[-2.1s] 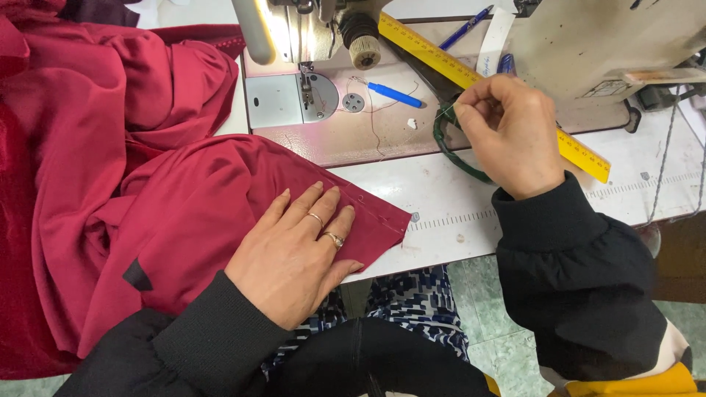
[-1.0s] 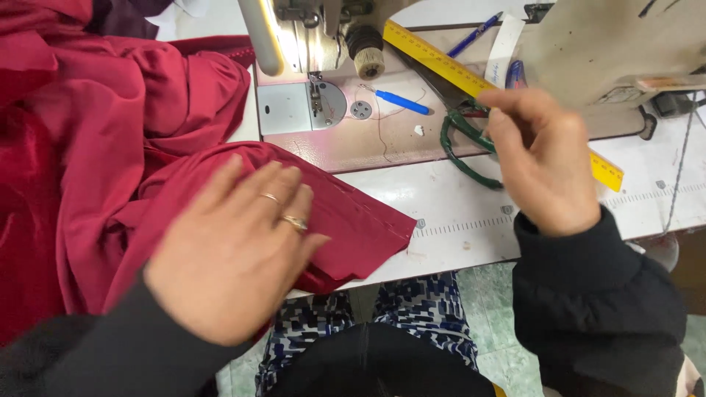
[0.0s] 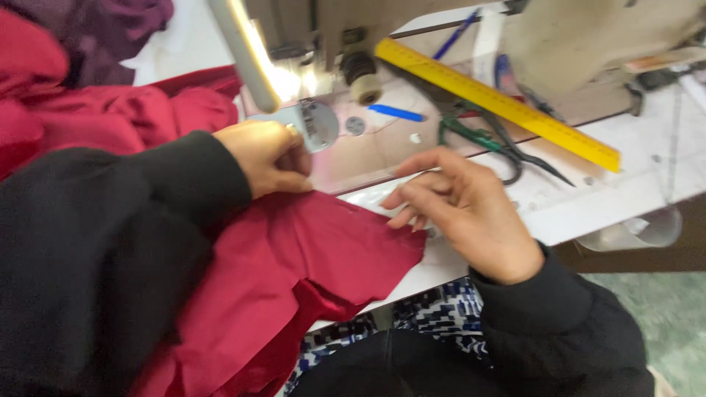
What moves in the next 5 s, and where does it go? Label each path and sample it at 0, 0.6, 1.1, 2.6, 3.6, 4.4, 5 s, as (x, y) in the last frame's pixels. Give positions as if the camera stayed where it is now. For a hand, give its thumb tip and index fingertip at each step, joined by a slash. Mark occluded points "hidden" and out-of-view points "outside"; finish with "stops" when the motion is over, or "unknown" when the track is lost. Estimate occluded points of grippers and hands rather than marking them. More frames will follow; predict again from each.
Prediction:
red satin garment: (259, 259) (259, 240) (261, 253) (255, 265) (238, 269) (239, 267) (247, 272)
hand sewing needle with thread: hidden hidden (397, 192) (364, 219) (340, 223) (337, 213) (332, 204)
left hand: (306, 189)/(295, 177) (311, 194)/(292, 190) (312, 192)/(299, 193) (301, 200)/(301, 198) (285, 205)/(298, 183) (284, 194)/(289, 193) (313, 198)/(308, 207)
right hand: (401, 189)/(397, 181) (375, 223)/(371, 231) (410, 196)/(416, 211) (374, 224)/(381, 235) (357, 226)/(368, 236) (353, 218)/(363, 228) (346, 206)/(355, 217)

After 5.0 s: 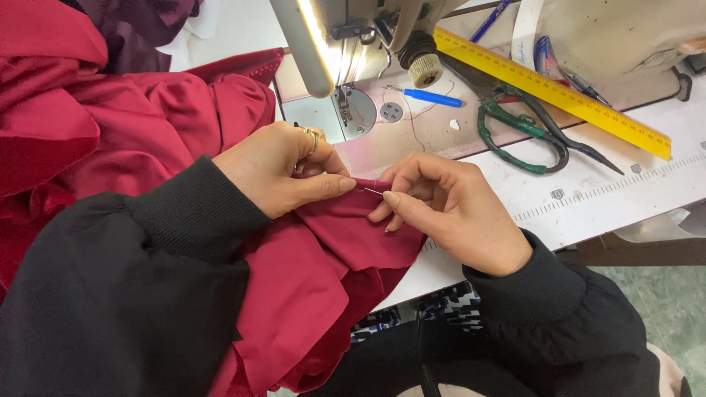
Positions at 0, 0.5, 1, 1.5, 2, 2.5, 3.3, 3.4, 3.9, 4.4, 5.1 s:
left hand: (353, 186)/(345, 195) (356, 189)/(342, 195) (347, 190)/(347, 194) (347, 190)/(348, 192) (349, 197)/(358, 197) (344, 190)/(345, 195) (348, 190)/(336, 192) (347, 192)/(334, 194) (346, 189)/(338, 189) (344, 192)/(348, 196) (344, 198)/(347, 197)

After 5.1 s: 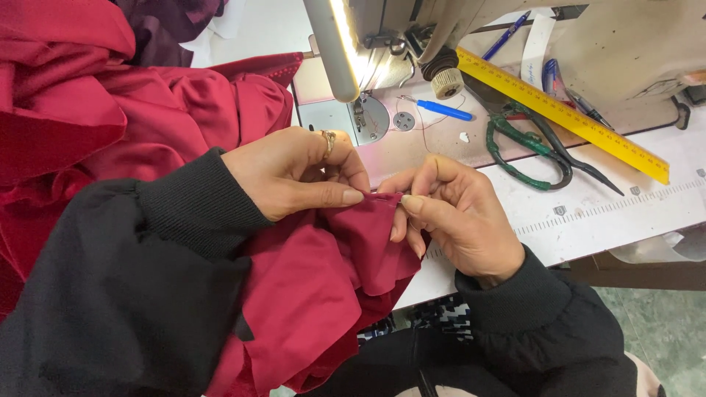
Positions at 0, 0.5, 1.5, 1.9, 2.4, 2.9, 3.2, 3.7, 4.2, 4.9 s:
hand sewing needle with thread: (386, 197) (384, 195) (380, 193) (375, 198) hidden hidden hidden (431, 179) (370, 188) (431, 185)
left hand: (359, 199)/(362, 199) (360, 199)/(365, 198) (360, 190)/(359, 193) (364, 199)/(364, 198) (352, 193)/(347, 194) (354, 193)/(351, 194) (350, 186)/(348, 182) (350, 182)/(345, 180) (351, 187)/(350, 186) (341, 189)/(337, 188)
right hand: (403, 201)/(421, 207) (400, 201)/(414, 207) (429, 195)/(424, 180) (378, 199)/(377, 196) (670, 120)/(639, 144) (420, 195)/(398, 179) (396, 228)/(411, 232) (432, 178)/(433, 181) (374, 191)/(389, 200) (443, 185)/(448, 195)

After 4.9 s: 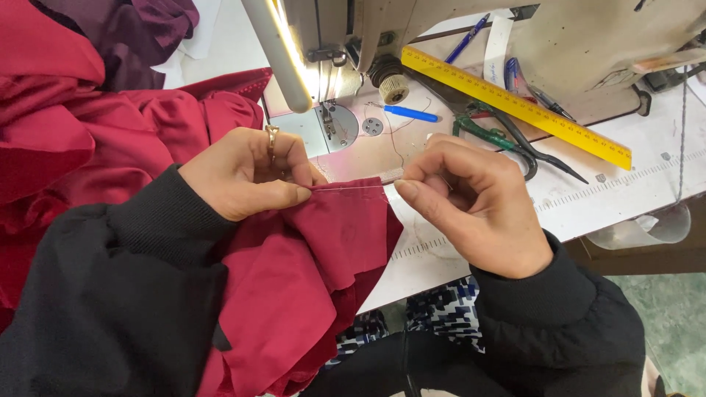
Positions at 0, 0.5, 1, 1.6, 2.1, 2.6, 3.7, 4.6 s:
hand sewing needle with thread: (388, 183) (401, 198) (430, 188) (393, 189) (356, 190) (345, 190) (337, 195) (335, 197)
right hand: (399, 183)/(406, 192) (407, 198)/(416, 209) (423, 205)/(417, 206) (354, 197)/(352, 183) (368, 196)/(348, 190) (359, 190)/(355, 191) (352, 198)/(365, 209) (349, 200)/(364, 208)

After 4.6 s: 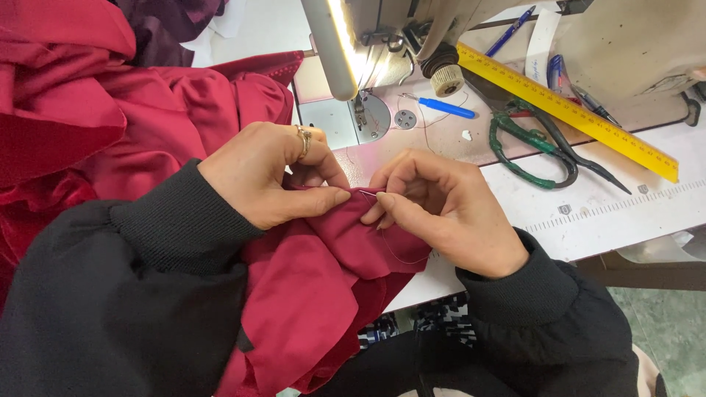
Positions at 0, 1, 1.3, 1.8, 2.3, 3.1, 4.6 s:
red satin garment: (298, 267) (297, 271) (297, 271) (300, 272) (308, 275) stops
hand sewing needle with thread: (368, 193) (369, 195) (369, 196) (368, 195) (366, 192) hidden (479, 156)
left hand: (346, 198)/(342, 199) (347, 197)/(349, 202) (350, 199)/(352, 204) (353, 197)/(358, 198) (364, 193)/(357, 199) (353, 194)/(348, 198) (355, 199)/(356, 201)
right hand: (383, 197)/(399, 207) (379, 203)/(383, 210) (379, 202)/(387, 210) (377, 201)/(379, 211) (387, 190)/(391, 190) (643, 117)/(659, 109) (468, 191)/(471, 203)

